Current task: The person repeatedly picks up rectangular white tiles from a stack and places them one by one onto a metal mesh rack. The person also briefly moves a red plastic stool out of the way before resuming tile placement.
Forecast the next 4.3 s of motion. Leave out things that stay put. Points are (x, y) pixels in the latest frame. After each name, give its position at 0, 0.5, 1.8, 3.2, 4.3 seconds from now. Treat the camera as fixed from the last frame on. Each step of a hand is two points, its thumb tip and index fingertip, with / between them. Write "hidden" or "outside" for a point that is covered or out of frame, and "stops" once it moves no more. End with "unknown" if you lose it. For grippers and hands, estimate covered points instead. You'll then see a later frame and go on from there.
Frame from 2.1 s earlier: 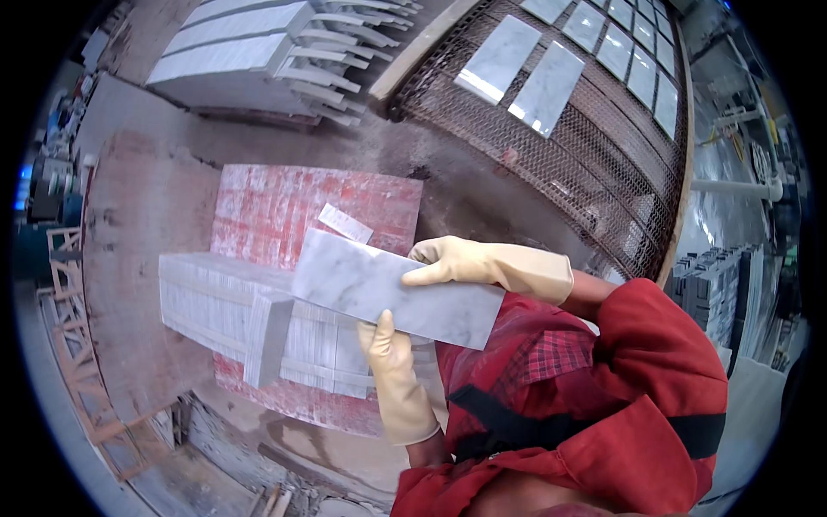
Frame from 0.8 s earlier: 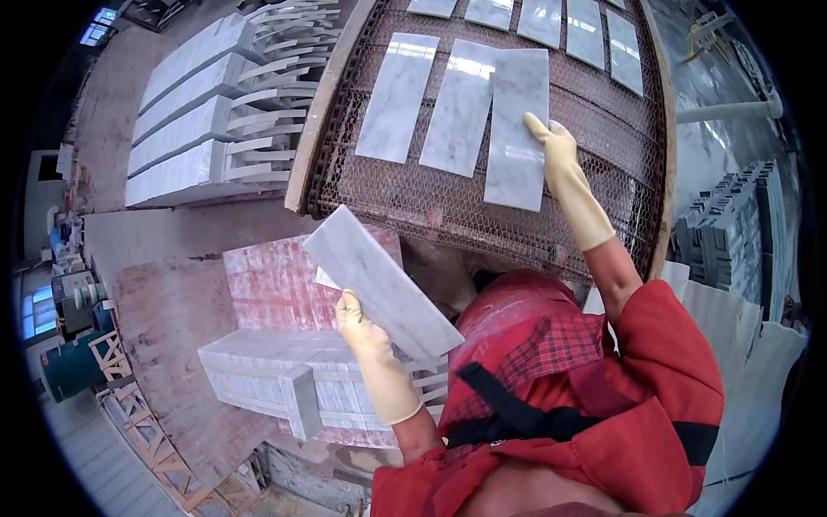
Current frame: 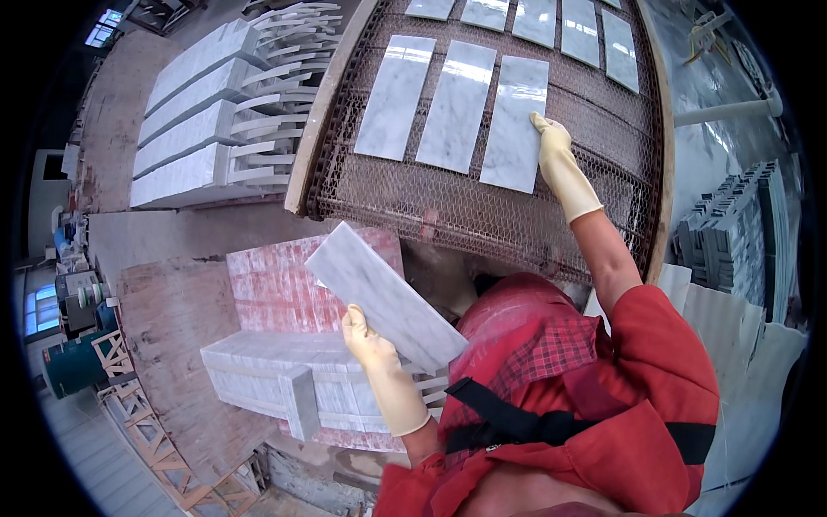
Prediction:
white marble tile: (514, 124) (518, 98) stops
white marble tile: (385, 297) (396, 275) (570, 130) hidden hidden
left hand: (348, 307)/(355, 301) (359, 283)/(365, 279) (401, 282)/(410, 266) (303, 426)/(313, 428) (305, 430)/(311, 428)
right hand: (532, 112)/(525, 118) (499, 169)/(500, 150) (582, 111)/(588, 95) (292, 423)/(279, 413) (307, 425)/(308, 433)

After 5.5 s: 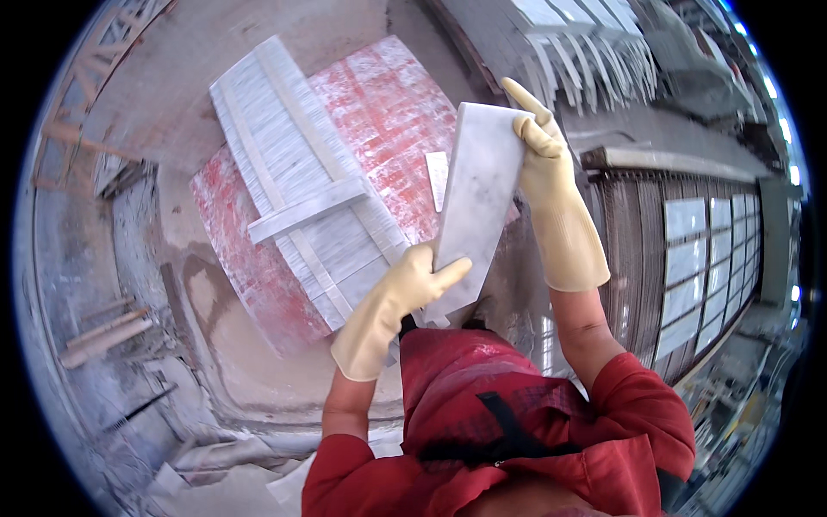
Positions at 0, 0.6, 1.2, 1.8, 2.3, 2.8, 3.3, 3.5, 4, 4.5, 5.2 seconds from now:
white marble tile: (477, 200) (610, 257) (670, 322) (653, 328) (647, 325) (620, 329) (657, 351) (666, 353) (662, 352) (663, 357) (682, 354)
left hand: (466, 265)/(460, 253) (599, 323)/(578, 286) (630, 374)/(635, 346) (632, 380)/(631, 367) (633, 382)/(626, 372) (622, 339)/(611, 344) (595, 343)/(597, 335) (556, 338)/(553, 330) (538, 344)/(537, 334) (535, 334)/(536, 321) (499, 335)/(498, 322)
right hand: (516, 117)/(501, 90) (618, 283)/(578, 254) (678, 379)/(670, 324) (667, 371)/(641, 328) (666, 341)/(633, 328) (640, 338)/(624, 326) (665, 361)/(657, 357) (674, 358)/(666, 358) (670, 357)/(664, 359) (668, 363)/(665, 366) (628, 303)/(631, 286)

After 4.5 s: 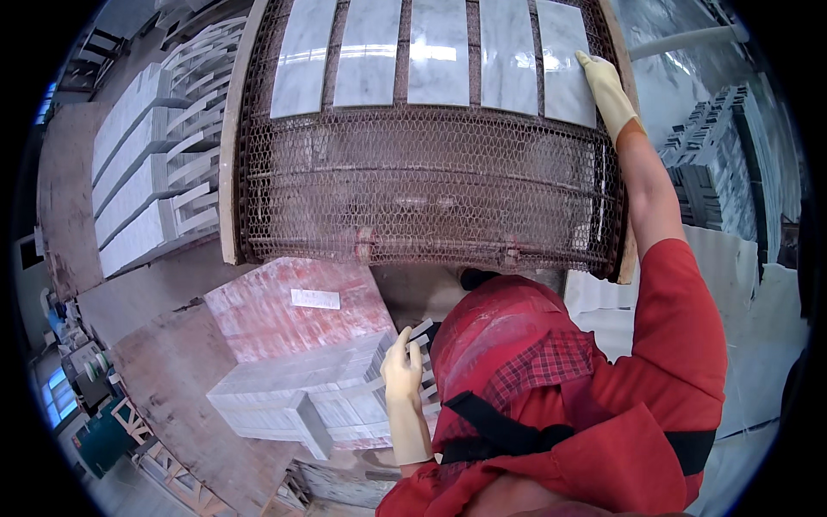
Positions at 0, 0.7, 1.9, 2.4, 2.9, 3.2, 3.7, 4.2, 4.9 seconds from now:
white marble tile: (566, 62) (557, 42) stops
small stack of white marble tiles: (308, 425) (308, 425) (313, 426) (361, 408) (374, 298) (385, 254) (379, 252) (356, 255) (365, 234)
white marble tile: hidden hidden hidden hidden hidden hidden (377, 255) (397, 261) (552, 198)
left hand: (413, 343)/(407, 330) (405, 375)/(396, 365) (316, 459)/(315, 450) (363, 446)/(366, 433) (352, 354)/(375, 332) (354, 315)/(380, 295) (345, 320)/(369, 300) (370, 304)/(375, 291) (345, 304)/(367, 285)
right hand: (577, 56)/(583, 58) (358, 288)/(338, 277) (276, 402)/(293, 410) (297, 372)/(320, 366) (289, 256)/(306, 224) (314, 169)/(331, 151) (424, 243)/(431, 255) (413, 290)/(410, 289) (566, 226)/(562, 227)

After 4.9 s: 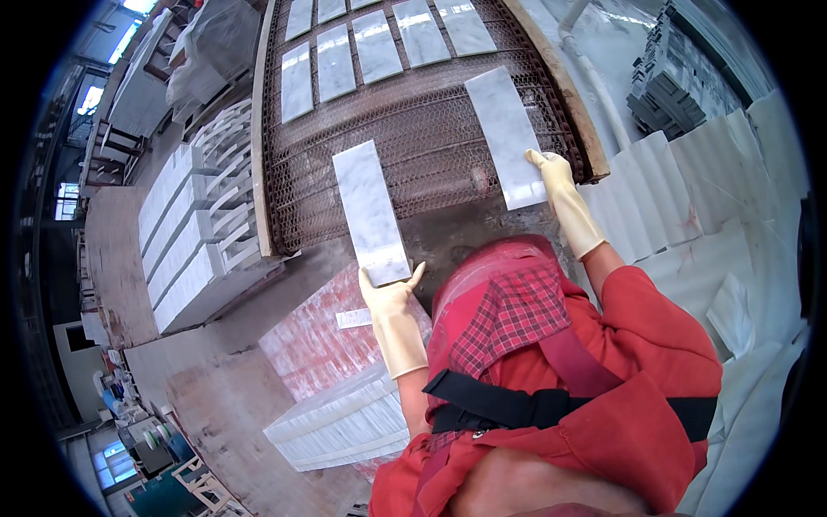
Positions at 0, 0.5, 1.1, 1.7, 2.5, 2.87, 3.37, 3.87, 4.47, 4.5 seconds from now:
small stack of white marble tiles: (371, 212) (371, 209) (365, 230) (371, 205) (367, 200) (371, 200) (368, 213) (381, 214) (377, 203) (377, 203)
white marble tile: (507, 137) (502, 115) stops
white marble tile: hidden hidden (388, 204) (444, 143) (445, 119) stops
white marble tile: hidden hidden hidden hidden hidden (371, 198) (394, 179) (314, 176) (301, 173) (301, 173)
left hand: (362, 269)/(379, 252) (360, 271)/(374, 247) (388, 268)/(389, 262) (377, 263)/(385, 253) (352, 265)/(368, 240) (360, 259)/(373, 238) (385, 255)/(385, 247) (387, 254)/(396, 239) (375, 259)/(391, 234) (376, 259)/(390, 234)
right hand: (525, 152)/(528, 159) (510, 155)/(516, 145) (417, 216)/(419, 227) (476, 150)/(474, 164) (468, 172)/(471, 164) (400, 233)/(407, 239) (420, 195)/(421, 203) (327, 186)/(329, 191) (315, 214)/(323, 211) (317, 218)/(322, 213)

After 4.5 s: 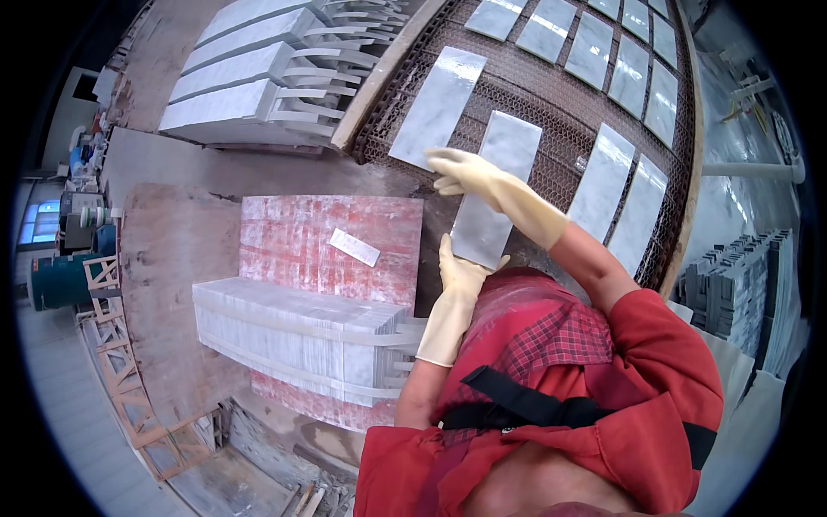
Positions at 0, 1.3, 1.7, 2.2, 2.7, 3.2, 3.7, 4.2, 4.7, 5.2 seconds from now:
small stack of white marble tiles: (494, 194) (492, 128) (508, 117) (503, 110) stops
white marble tile: hidden (574, 171) (563, 150) (561, 147) stops
long white foam strips: (304, 346) (304, 346) (304, 346) (304, 346) (304, 346) (304, 346) (304, 346) (329, 361) (294, 375) (259, 374)
left hand: (444, 234)/(471, 223) (474, 174)/(480, 164) (488, 154)/(493, 151) (462, 179)/(465, 173) (442, 238)/(448, 228) (425, 273)/(436, 261) (384, 370)/(387, 367) (392, 387)/(395, 387) (349, 383)/(354, 377) (313, 363)/(333, 361)
right hand: (435, 160)/(434, 154) (574, 186)/(561, 186) (562, 167)/(555, 171) (560, 174)/(555, 169) (572, 167)/(579, 166) (478, 199)/(468, 182) (401, 312)/(393, 304) (392, 348)/(402, 335) (362, 363)/(371, 364) (320, 378)/(332, 374)

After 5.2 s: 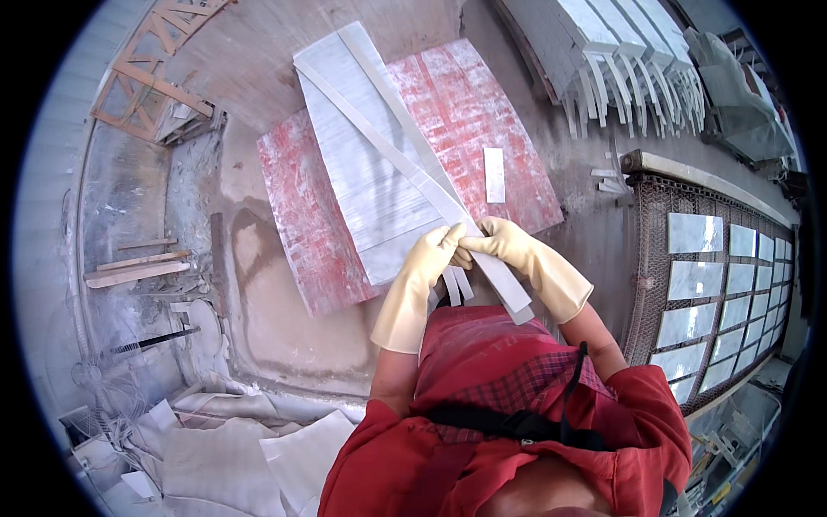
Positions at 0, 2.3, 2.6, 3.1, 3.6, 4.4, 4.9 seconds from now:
long white foam strips: (407, 162) (636, 177) stops
bunch of white marble tiles: (398, 252) (398, 252) (398, 252) (398, 252) (417, 251) (425, 261) (427, 262)
left hand: (461, 223)/(465, 240) (510, 218)/(510, 218) (488, 236)/(490, 234) (441, 268)/(445, 265) (375, 268)/(363, 274) (391, 285)/(382, 291) (376, 277)/(378, 282)
right hand: (457, 242)/(459, 249) (741, 75)/(739, 74) (704, 128)/(707, 137) (569, 153)/(570, 150) (462, 236)/(472, 228) (448, 235)/(464, 223) (448, 237)/(464, 223)

